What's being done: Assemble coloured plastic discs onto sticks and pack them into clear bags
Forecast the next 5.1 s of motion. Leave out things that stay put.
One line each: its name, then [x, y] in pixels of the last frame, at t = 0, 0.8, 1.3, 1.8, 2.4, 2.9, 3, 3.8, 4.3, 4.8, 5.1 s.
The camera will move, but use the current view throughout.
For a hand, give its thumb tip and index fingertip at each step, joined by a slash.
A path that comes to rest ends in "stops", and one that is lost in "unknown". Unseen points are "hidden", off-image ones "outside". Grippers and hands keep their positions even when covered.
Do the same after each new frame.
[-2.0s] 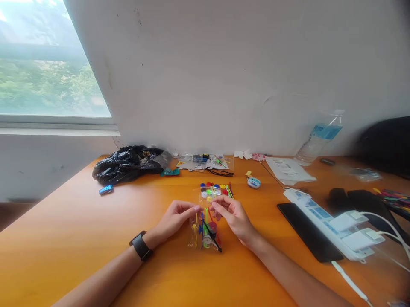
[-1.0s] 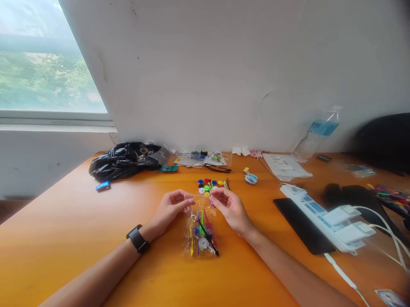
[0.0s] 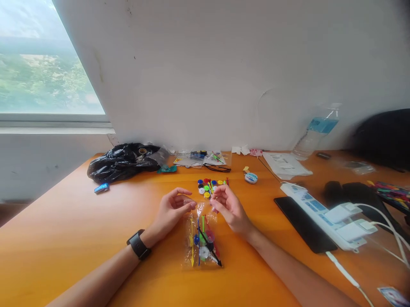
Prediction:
clear bag of coloured discs and sticks: [202, 238] [202, 237] [199, 234] [203, 244] [202, 229] [202, 230] [203, 233] [203, 227] [206, 224] [205, 225] [208, 223]
left hand: [197, 204]/[190, 197] [197, 203]/[193, 207] [196, 202]/[192, 205] [203, 210]/[203, 208] [194, 202]/[195, 200] [195, 203]/[192, 208] [197, 206]/[195, 206] [194, 200]/[187, 208] [195, 201]/[194, 205] [192, 201]/[194, 201] [196, 205]/[194, 203]
right hand: [212, 200]/[212, 197] [209, 203]/[208, 201] [213, 205]/[207, 209] [203, 209]/[205, 217] [213, 201]/[208, 199] [213, 204]/[210, 207] [212, 204]/[210, 204] [210, 201]/[208, 201] [211, 200]/[208, 199] [212, 201]/[210, 204] [214, 200]/[211, 203]

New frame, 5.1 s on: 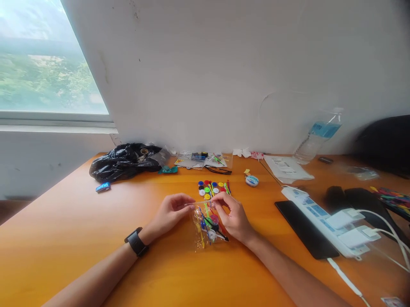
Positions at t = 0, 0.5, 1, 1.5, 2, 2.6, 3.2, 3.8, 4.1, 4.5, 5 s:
clear bag of coloured discs and sticks: [208, 225] [201, 223] [206, 239] [204, 232] [219, 163] [214, 157] stops
empty clear plastic bag: hidden hidden hidden hidden hidden hidden [187, 144] [176, 180] [175, 184] [175, 196] [170, 202]
left hand: [196, 206]/[195, 205] [190, 200]/[193, 204] [202, 215]/[203, 207] [196, 206]/[190, 214] [187, 188]/[189, 204] [181, 183]/[189, 201] [158, 172]/[163, 173] [171, 175]/[157, 165] [167, 174]/[167, 183] [171, 177]/[165, 186] [164, 177]/[157, 191]
right hand: [215, 202]/[212, 205] [214, 203]/[212, 207] [202, 215]/[206, 222] [209, 210]/[205, 214] [232, 161]/[236, 162] [202, 155]/[202, 155] [192, 153]/[195, 150] [184, 175]/[190, 167] [190, 183]/[193, 174] [185, 191]/[189, 181] [189, 199]/[179, 194]

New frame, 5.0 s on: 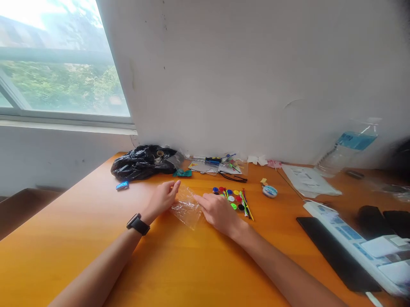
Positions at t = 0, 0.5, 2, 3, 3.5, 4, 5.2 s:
empty clear plastic bag: [187, 207] [181, 219] [177, 216] [175, 212] stops
white plastic disc: [217, 199] [217, 199] [217, 199] hidden hidden [215, 211] [215, 205]
white plastic stick: [228, 205] [228, 205] hidden hidden [227, 202] [237, 194] [212, 206]
left hand: [180, 181]/[173, 194] [184, 188]/[185, 187] [194, 204]/[198, 193] [214, 226]/[228, 205] [212, 213]/[223, 204] [216, 215]/[221, 212] [223, 213]/[221, 203]
right hand: [205, 205]/[195, 200] [192, 225]/[187, 215] [228, 208]/[223, 210] [228, 202]/[224, 204] [230, 200]/[227, 203] [235, 192]/[236, 194] [223, 210]/[219, 207]

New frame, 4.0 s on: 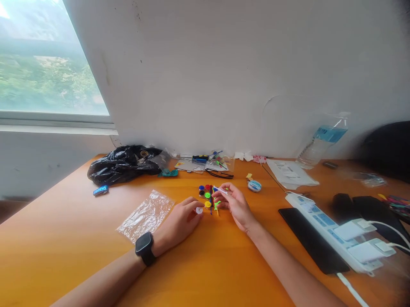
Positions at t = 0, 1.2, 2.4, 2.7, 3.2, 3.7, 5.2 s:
white plastic disc: [199, 210] [199, 204] [200, 210] [196, 205] [189, 194] [185, 186] [181, 198]
white plastic stick: [220, 191] [194, 205] [199, 213] [198, 208] [190, 194] [185, 187] [181, 197]
left hand: [201, 213]/[205, 211] [206, 211]/[205, 201] [201, 209]/[202, 206] [197, 204]/[195, 202] [188, 194]/[188, 190] [184, 189]/[183, 185] [202, 219]/[210, 217]
right hand: [218, 189]/[221, 191] [206, 208]/[202, 205] [211, 207]/[204, 207] [212, 209]/[206, 193] [224, 193]/[220, 217] [217, 197]/[215, 220] [212, 213]/[215, 219]

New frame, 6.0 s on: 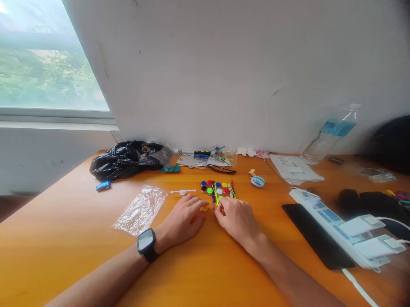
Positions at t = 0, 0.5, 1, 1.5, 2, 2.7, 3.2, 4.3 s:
yellow plastic disc: [204, 207] [204, 213] [204, 218] stops
yellow plastic stick: [217, 196] [208, 201] [208, 213] [209, 215] [203, 216] stops
left hand: [204, 214]/[212, 209] [206, 215]/[209, 202] [204, 212]/[209, 216] [207, 217]/[208, 220] [205, 219]/[207, 220] [207, 223]/[203, 227] [195, 199]/[200, 199] [183, 192]/[189, 189]
right hand: [222, 205]/[223, 212] [212, 198]/[214, 200] [213, 210]/[216, 211] [213, 213]/[214, 214] [210, 214]/[211, 215] [211, 218]/[211, 217] [209, 203]/[212, 218] [223, 196]/[217, 201]

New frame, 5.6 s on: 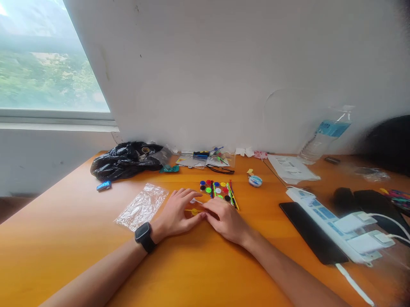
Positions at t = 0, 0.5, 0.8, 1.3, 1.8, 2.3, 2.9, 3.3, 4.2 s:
white plastic disc: [193, 200] hidden hidden hidden [179, 189] stops
white plastic stick: [194, 200] hidden hidden hidden [179, 188] stops
yellow plastic disc: [194, 211] [187, 199] [184, 198] [185, 197] [182, 194] stops
yellow plastic stick: [194, 211] [189, 198] [187, 196] [185, 196] [181, 195] stops
blue plastic stick: [212, 198] [212, 198] [212, 198] [211, 200] [210, 201] stops
black plastic stick: [213, 189] [213, 189] [213, 189] [213, 189] [213, 189] [212, 205] [213, 206] [215, 207] hidden
left hand: [205, 213]/[206, 199] [193, 197]/[193, 197] [191, 195]/[192, 194] [187, 197]/[192, 189] [206, 222]/[214, 228] [203, 216]/[210, 210] [198, 208]/[202, 200] [199, 208]/[201, 201] [204, 209]/[206, 213]
right hand: [205, 212]/[198, 211] [212, 205]/[210, 205] [217, 201]/[213, 204] [213, 204]/[212, 209] [214, 201]/[211, 201] [214, 201]/[212, 204] [216, 198]/[213, 203] [217, 197]/[216, 201] [216, 198]/[207, 194]

